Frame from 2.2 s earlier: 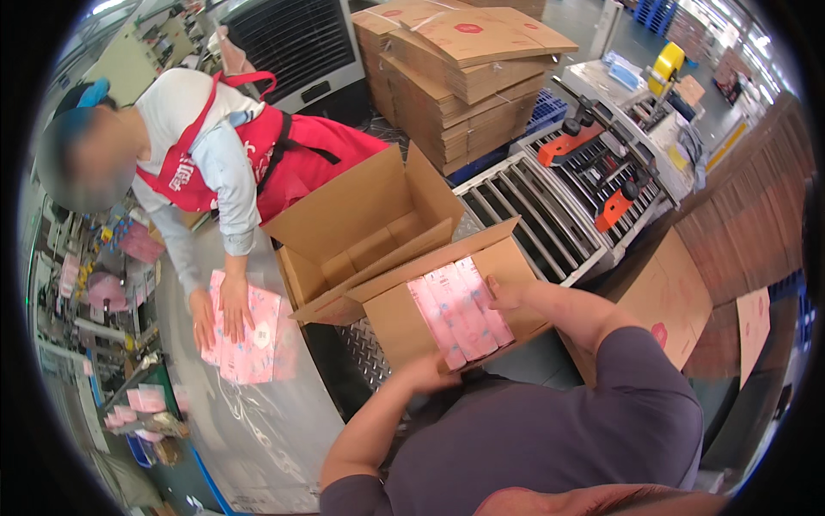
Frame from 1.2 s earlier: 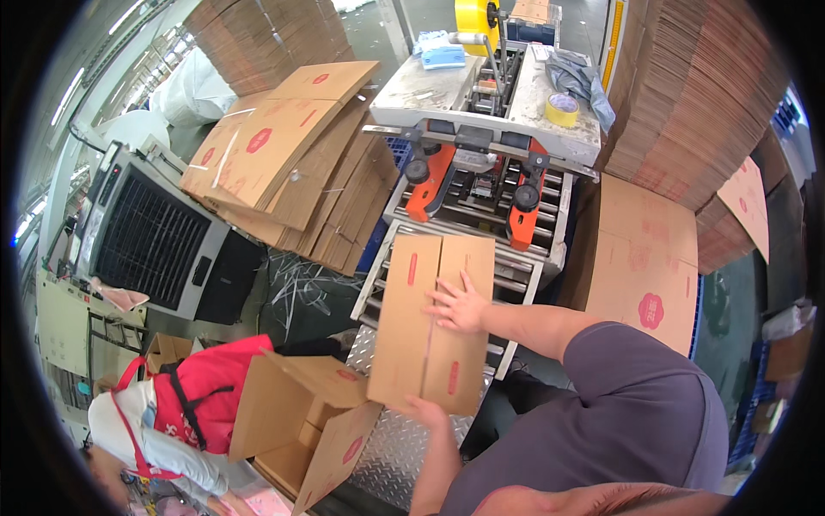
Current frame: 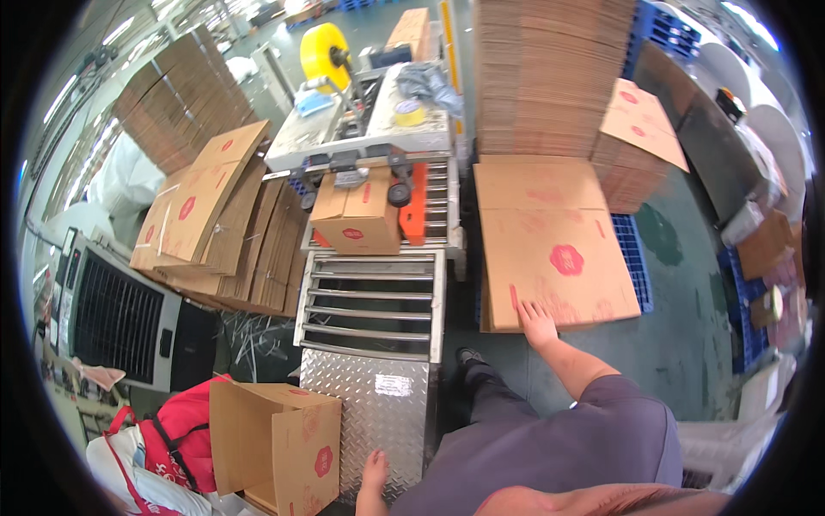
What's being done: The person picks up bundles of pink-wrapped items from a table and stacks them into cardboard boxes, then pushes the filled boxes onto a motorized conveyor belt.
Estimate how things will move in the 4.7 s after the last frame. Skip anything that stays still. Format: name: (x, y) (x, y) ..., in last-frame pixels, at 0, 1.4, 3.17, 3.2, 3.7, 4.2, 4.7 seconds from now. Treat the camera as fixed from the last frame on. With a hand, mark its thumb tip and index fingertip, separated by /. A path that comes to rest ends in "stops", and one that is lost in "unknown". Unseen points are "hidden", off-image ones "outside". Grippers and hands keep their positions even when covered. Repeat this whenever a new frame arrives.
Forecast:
cardboard box with red logo: (552, 239) (345, 510) outside (342, 513) (360, 484) (327, 502) outside
left hand: (383, 454)/(376, 450) outside outside/(354, 505) outside/(353, 505) outside outside outside
right hand: (527, 324)/(521, 305) (393, 443)/(390, 434) outside/(327, 505) outside/(338, 514) (406, 337)/(413, 325) (367, 351)/(376, 346) (392, 388)/(363, 357)

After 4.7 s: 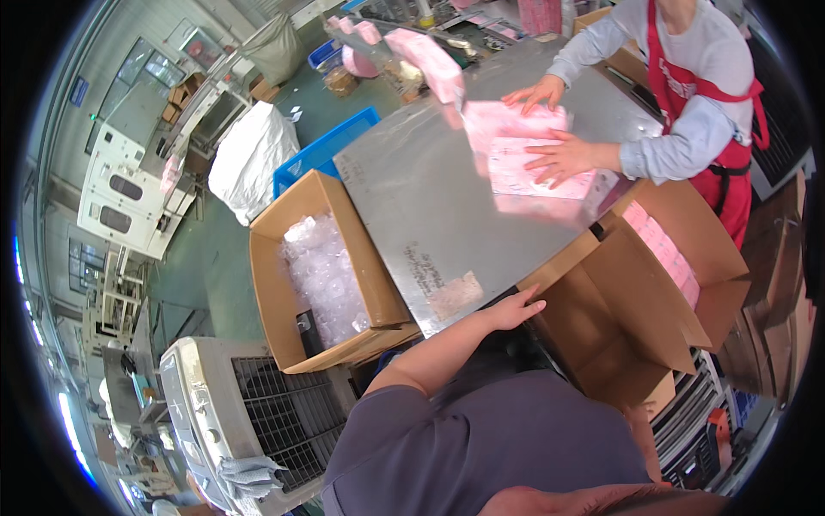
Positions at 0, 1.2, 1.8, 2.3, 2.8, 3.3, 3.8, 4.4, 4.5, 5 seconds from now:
cardboard box with red logo: (606, 322) (589, 317) (589, 317) (589, 317) (622, 323) (612, 315) (584, 232) (606, 250) stops
pink tissue pack: hidden hidden hidden hidden (475, 73) (475, 73) (464, 79) (496, 128) (500, 128) (510, 129)
pink tissue pack: hidden hidden hidden hidden (419, 36) (419, 36) (419, 36) (448, 66) (457, 82) (466, 138)
pink tissue pack: hidden hidden hidden hidden hidden (384, 14) (384, 14) (384, 14) (384, 14) (431, 48)
small clear plastic packet: hidden (329, 296) (355, 279) hidden hidden hidden hidden hidden hidden hidden
left hand: (537, 299)/(536, 287) (324, 298)/(330, 288) (346, 266)/(349, 253) (612, 316)/(611, 304) (548, 307)/(549, 298) (549, 280)/(553, 260) (511, 130)/(503, 111) (494, 108)/(487, 99) (496, 147)/(493, 132) (493, 83)/(481, 68)
right hand: (623, 404)/(655, 400) (634, 381)/(658, 366) (549, 260)/(556, 232) (579, 306)/(584, 287) (620, 413)/(623, 403) (623, 411)/(627, 425) (559, 247)/(566, 228) (501, 199)/(513, 165) (502, 197)/(515, 165) (494, 204)/(500, 176)

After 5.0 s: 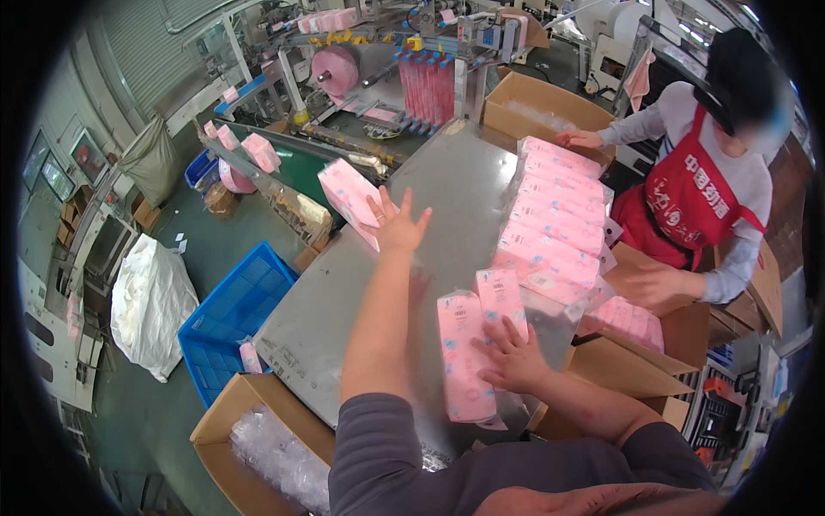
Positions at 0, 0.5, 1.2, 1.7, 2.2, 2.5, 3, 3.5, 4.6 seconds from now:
pink tissue pack: (504, 316) (514, 321) (523, 321) (532, 328) (549, 332) (543, 334) (554, 339) (668, 347) (634, 422)
pink tissue pack: (465, 355) (479, 353) (483, 346) (499, 348) (512, 347) (505, 347) (516, 349) (635, 356) (617, 418)
pink tissue pack: (355, 200) (423, 355) (441, 369) (445, 373) (469, 366) (469, 366) (462, 370) (551, 370) (580, 416)
pink tissue pack: (260, 152) (260, 152) (352, 202) (400, 371) (424, 374) (424, 374) (419, 375) (509, 371) (558, 408)
pink tissue pack: (227, 137) (227, 137) (227, 137) (227, 137) (227, 137) (363, 209) (392, 360) (498, 363) (571, 394)
left hand: (427, 220)/(406, 200) (455, 428)/(448, 404) (421, 214)/(402, 202) (440, 436)/(432, 416) (451, 337)/(428, 298) (413, 232)/(400, 228) (356, 379)/(360, 363) (416, 337)/(458, 325) (532, 450)/(549, 421)
right hand: (480, 377)/(474, 342) (482, 380)/(477, 347) (501, 377)/(500, 344) (504, 383)/(503, 353) (526, 388)/(530, 360) (535, 376)/(539, 343) (556, 337)/(541, 335) (651, 331)/(620, 327) (582, 458)/(580, 438)

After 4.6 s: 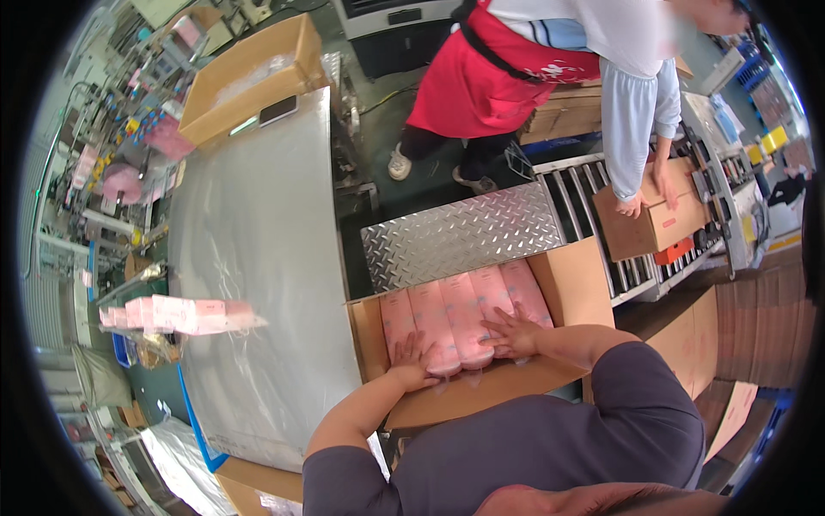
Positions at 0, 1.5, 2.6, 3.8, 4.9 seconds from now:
pink tissue pack: (204, 316) (260, 279) (264, 274) (298, 305) (316, 305)
pink tissue pack: (165, 312) (227, 316) (237, 308) (275, 350) (264, 346)
pink tissue pack: (137, 313) (149, 324) (214, 329) (263, 368) (274, 357)
pink tissue pack: hidden (108, 334) (193, 344) (251, 391) (268, 383)
pink tissue pack: hidden (66, 387) (66, 387) (66, 387) (171, 369)
left hand: (437, 384)/(435, 345) (177, 273)/(167, 272) (228, 332)/(206, 315) (291, 378)/(255, 363) (236, 382)/(228, 372)
right hand: (503, 358)/(482, 342) (259, 316)/(252, 278) (252, 304)/(243, 270) (301, 352)/(281, 315) (312, 325)/(293, 281)

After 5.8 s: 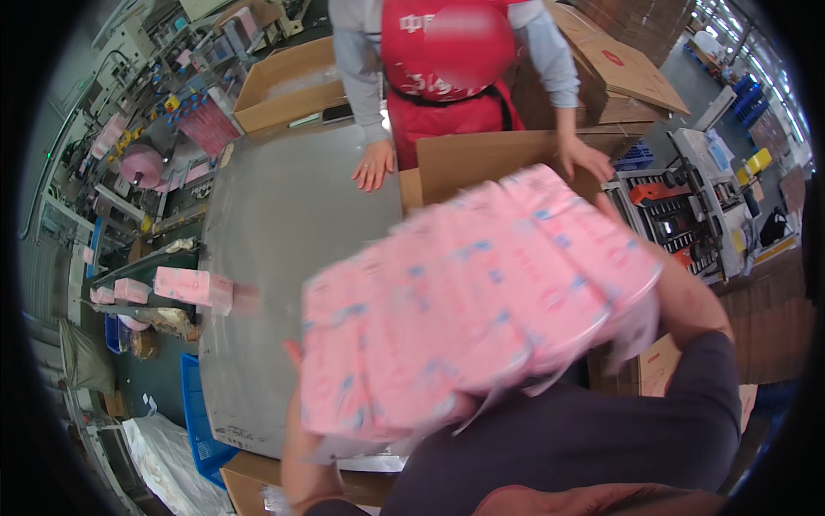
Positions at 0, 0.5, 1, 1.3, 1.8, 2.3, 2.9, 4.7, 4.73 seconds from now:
cardboard box with red logo: (599, 355) (599, 355) (599, 355) (619, 270) (613, 282) (613, 279) (639, 271) (741, 269) (741, 269)
cardboard box with red logo: (660, 365) (660, 365) (660, 365) (660, 365) (660, 365) (660, 365) (660, 365) (717, 388) (722, 386)
pink tissue pack: (586, 239) (584, 301) (595, 288) (601, 289) hidden hidden hidden hidden hidden
pink tissue pack: (528, 277) (560, 304) (579, 292) (584, 290) (584, 290) hidden hidden hidden hidden
pink tissue pack: (464, 303) (518, 311) (543, 303) (541, 300) (541, 300) hidden hidden hidden hidden
pink tissue pack: (402, 335) (486, 316) (515, 305) (519, 302) (519, 302) hidden hidden hidden hidden
pink tissue pack: (338, 355) (450, 318) (477, 307) (475, 309) hidden hidden hidden hidden hidden
left hand: (308, 332)/(323, 308) (469, 315)/(454, 300) (509, 345)/(510, 314) (453, 326)/(419, 305) (525, 363)/(523, 331) (496, 305)/(457, 280) (491, 313)/(471, 303) (514, 340)/(507, 305) (517, 344)/(512, 304)
right hand: (582, 203)/(543, 221) (580, 286)/(582, 281) (588, 324)/(579, 296) (635, 270)/(649, 255) (575, 305)/(582, 285) (585, 296)/(595, 272) (604, 295)/(601, 273) (724, 371)/(731, 371) (730, 369)/(738, 370)

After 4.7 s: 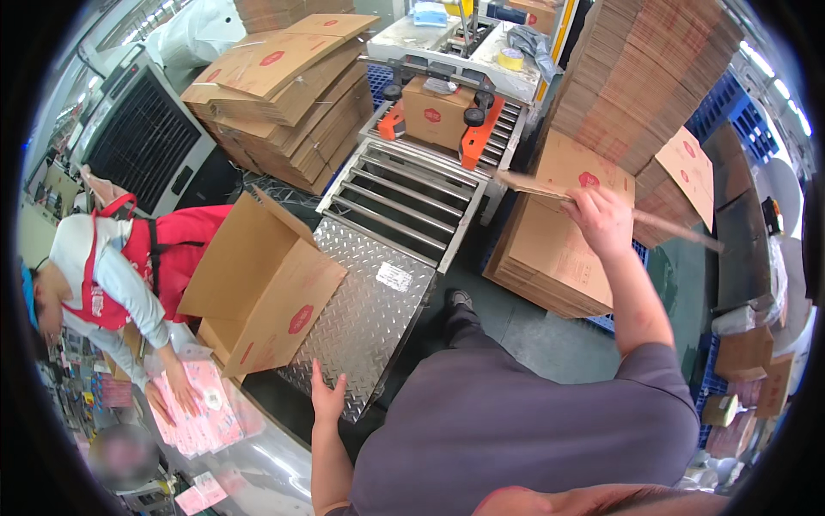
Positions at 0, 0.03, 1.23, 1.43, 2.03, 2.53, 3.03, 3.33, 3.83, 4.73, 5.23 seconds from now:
cardboard box with red logo: (599, 204) (598, 204) (303, 328) (350, 325) (361, 317) (338, 344) (365, 314) (353, 337) (384, 326) (334, 333) (334, 333)
left hand: (348, 379)/(318, 361) (348, 382)/(313, 362) (239, 391)/(242, 405) (327, 359)/(298, 360) (358, 340)/(314, 327) (277, 409)/(273, 412) (295, 394)/(311, 384) (305, 390)/(305, 383) (322, 395)/(322, 400) outside outside
right hand: (562, 207)/(570, 199) (555, 209)/(566, 199) (378, 255)/(390, 244) (412, 323)/(419, 303) (346, 268)/(322, 261) (385, 251)/(387, 253) (323, 406)/(311, 391) (356, 287)/(343, 257) (425, 221)/(434, 226) (405, 276)/(379, 240) (409, 273)/(389, 256)

